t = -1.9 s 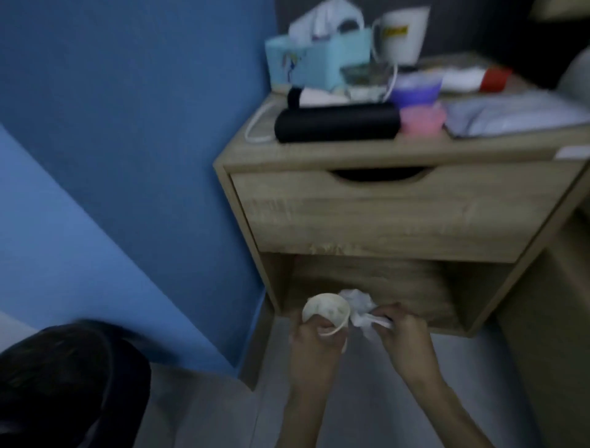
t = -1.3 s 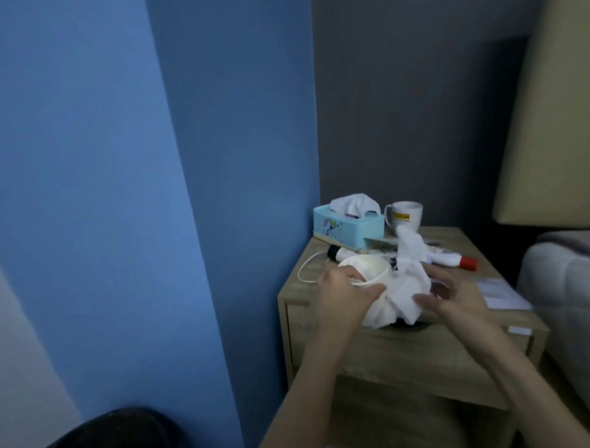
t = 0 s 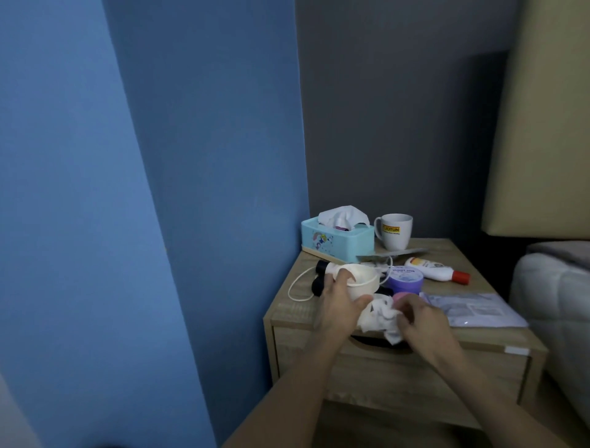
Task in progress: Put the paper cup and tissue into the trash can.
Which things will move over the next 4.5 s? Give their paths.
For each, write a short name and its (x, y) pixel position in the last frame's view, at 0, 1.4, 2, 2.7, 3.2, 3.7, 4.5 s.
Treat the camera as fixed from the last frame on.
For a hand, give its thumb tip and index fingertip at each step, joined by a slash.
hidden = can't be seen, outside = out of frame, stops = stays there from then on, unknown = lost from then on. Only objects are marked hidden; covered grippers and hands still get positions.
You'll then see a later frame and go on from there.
crumpled white tissue: (381, 318) (407, 220) outside outside outside outside (381, 287)
left hand: (369, 297)/(353, 273) (332, 261)/(351, 234) (363, 173)/(389, 147) (338, 429)/(335, 391) outside outside (404, 276)/(383, 264)
right hand: (398, 316)/(392, 313) (475, 197)/(467, 197) (495, 168)/(492, 172) (400, 435)/(387, 442) outside outside (416, 254)/(406, 250)

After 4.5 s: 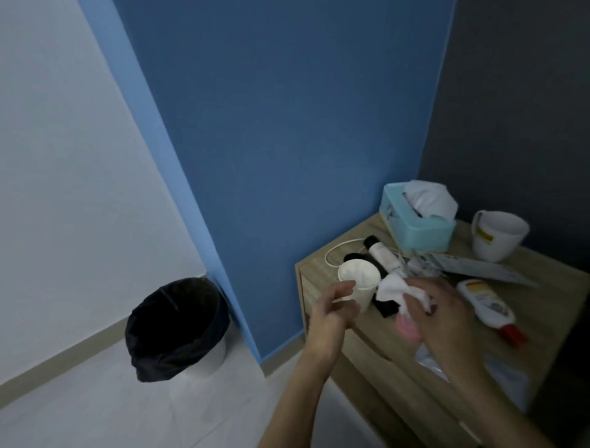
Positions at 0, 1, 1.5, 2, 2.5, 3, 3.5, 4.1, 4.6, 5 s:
white paper cup: (359, 282) (359, 282) (359, 282) (359, 282) (359, 282) (359, 282) (359, 282) (354, 279) (235, 379) outside
crumpled white tissue: (399, 291) hidden hidden hidden hidden (420, 295) (420, 295) (413, 301) (284, 351) (262, 441)
trash can with black liner: (178, 329) (178, 329) (178, 329) (182, 329) (220, 415) outside outside stops
left hand: (361, 307)/(360, 285) (234, 382)/(237, 347) (164, 362)/(166, 335) (168, 379)/(177, 361) outside outside (383, 341)/(374, 321) (365, 292)/(355, 290) (243, 393)/(237, 394) outside
right hand: (409, 292)/(404, 282) (247, 359)/(237, 346) (189, 344)/(181, 327) (205, 357)/(203, 365) outside outside (408, 314)/(406, 289) (432, 295)/(432, 283) (289, 351)/(289, 343) (262, 432)/(261, 443)

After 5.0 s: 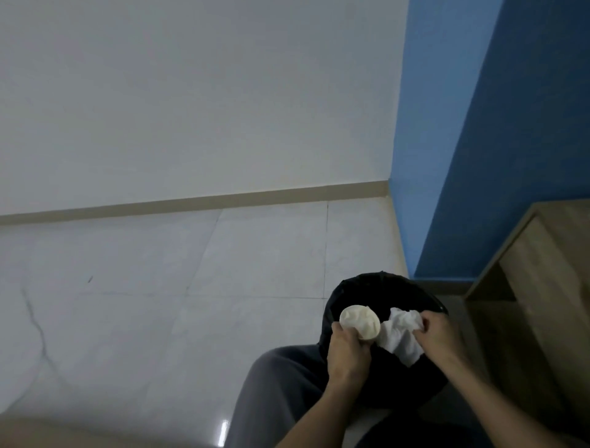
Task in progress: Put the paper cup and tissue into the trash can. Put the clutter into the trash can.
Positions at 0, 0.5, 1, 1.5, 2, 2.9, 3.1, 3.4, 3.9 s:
crumpled white tissue: (402, 334) (394, 364) (394, 364) (394, 364) (394, 364) (394, 364) (394, 364) (394, 364) hidden
trash can with black liner: (383, 340) (383, 340) (383, 340) (383, 340) (383, 340) (383, 340) (383, 340) (383, 340) (370, 302)
scissors packaging card: outside outside outside outside outside (396, 311) (375, 328) (381, 236) (381, 236)
left hand: (371, 337)/(358, 337) (395, 329)/(398, 307) outside outside outside (386, 325)/(391, 318) (368, 337)/(371, 337) (351, 335)/(359, 341) (347, 332)/(337, 332)
right hand: (417, 328)/(415, 334) (439, 335)/(448, 306) outside outside outside (435, 349)/(441, 324) (425, 376)/(444, 363) (411, 380)/(409, 382) (394, 328)/(388, 339)

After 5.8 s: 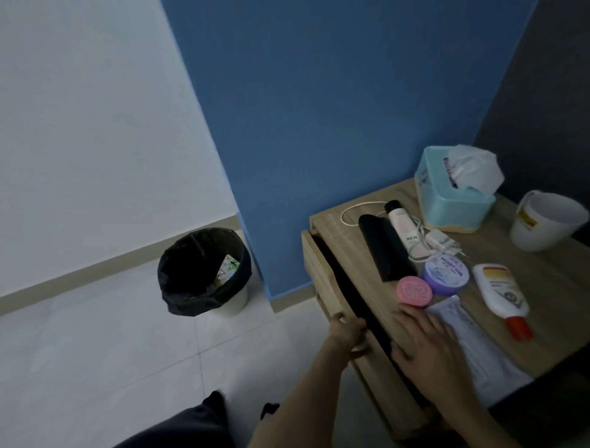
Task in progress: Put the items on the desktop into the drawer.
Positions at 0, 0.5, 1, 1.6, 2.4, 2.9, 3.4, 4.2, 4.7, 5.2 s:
wooden drawer: (360, 333) (338, 345) (317, 327) stops
pale plastic wipes packet: (481, 351) (481, 351) (481, 351) (407, 359) (340, 356) (314, 391) (308, 386) (312, 382) stops
white bottle with red cap: (502, 297) (502, 297) (502, 297) (502, 297) (479, 312) (344, 372) (335, 377) (351, 374) stops
purple round jar: (446, 273) (446, 273) (446, 273) (446, 273) (446, 273) (446, 273) (446, 273) (432, 292) (335, 324) (323, 333)
left hand: (365, 324)/(346, 313) (289, 360)/(275, 348) (318, 329)/(289, 301) (409, 363)/(394, 349) (336, 358)/(314, 339) (278, 391)/(287, 373) (337, 387)/(313, 376) (415, 327)/(407, 305) (319, 350)/(304, 320) (325, 343)/(305, 324)
right hand: (395, 354)/(396, 324) (400, 358)/(397, 322) (434, 343)/(439, 319) (439, 367)/(435, 348) (453, 341)/(489, 335) (337, 393)/(356, 363) (370, 366)/(383, 354) (413, 309)/(445, 289) (330, 342)/(336, 316) (319, 336)/(321, 311)

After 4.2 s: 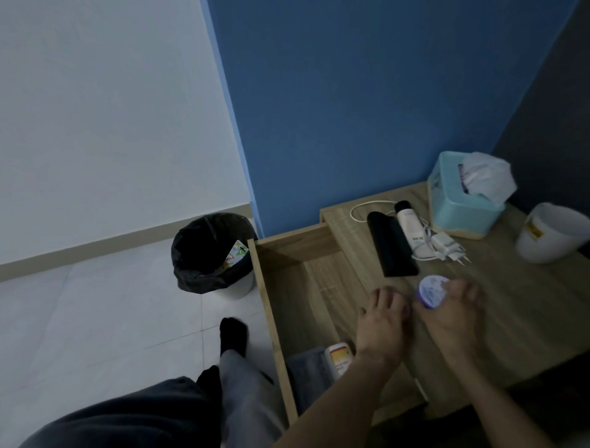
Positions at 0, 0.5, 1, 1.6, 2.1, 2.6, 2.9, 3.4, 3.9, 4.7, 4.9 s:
purple round jar: (432, 292) (335, 313) (322, 320) (335, 324) stops
long black case: (392, 244) (392, 244) (392, 244) (387, 239) (379, 249) (378, 257) (336, 267) (292, 293) (291, 289) (292, 300) (292, 300)
white tube with black cap: (413, 229) (413, 229) (413, 229) (413, 229) (427, 250) (408, 252) (364, 258) (319, 296) stops
white charger plug: (447, 246) (447, 246) (447, 246) (447, 246) (447, 246) (447, 246) (447, 246) (447, 246) (447, 246) (463, 258) (455, 246)
left hand: (412, 321)/(407, 301) (319, 336)/(306, 306) (324, 330)/(308, 311) (407, 275)/(403, 249) (400, 277)/(392, 262) (394, 282)/(360, 253) (354, 285)/(323, 276) (313, 299)/(287, 296) (305, 301)/(292, 296) (447, 329)/(440, 294) (430, 319)/(437, 293)
right hand: (412, 305)/(446, 289) (329, 329)/(338, 305) (319, 322)/(324, 300) (405, 245)/(411, 250) (425, 274)/(439, 262) (406, 279)/(429, 261) (356, 283)/(371, 257) (328, 314)/(327, 299) (324, 286)/(319, 274) (462, 274)/(472, 261) (449, 265)/(463, 246)

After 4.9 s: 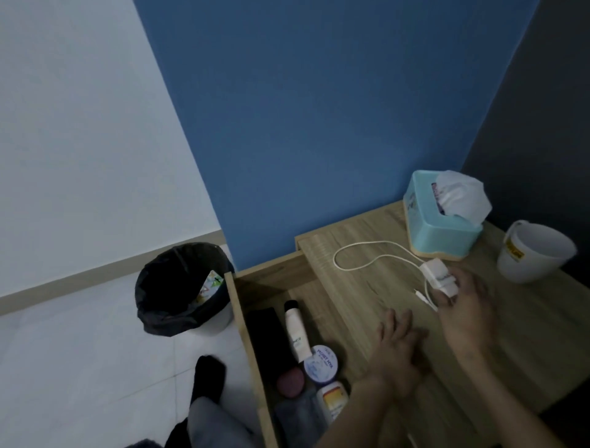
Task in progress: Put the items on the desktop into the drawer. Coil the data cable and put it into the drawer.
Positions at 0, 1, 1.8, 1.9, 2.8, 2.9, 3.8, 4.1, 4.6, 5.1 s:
white charger plug: (440, 277) hidden (293, 433) (293, 433) hidden hidden hidden hidden hidden hidden
white data cable: (392, 260) hidden (426, 285) (422, 281) hidden hidden hidden hidden hidden hidden
left hand: (420, 357)/(425, 326) (297, 371)/(286, 339) (424, 367)/(424, 316) (446, 338)/(447, 287) unknown
right hand: (435, 295)/(448, 273) (311, 388)/(309, 366) (474, 341)/(467, 340) (491, 326)/(486, 330) unknown

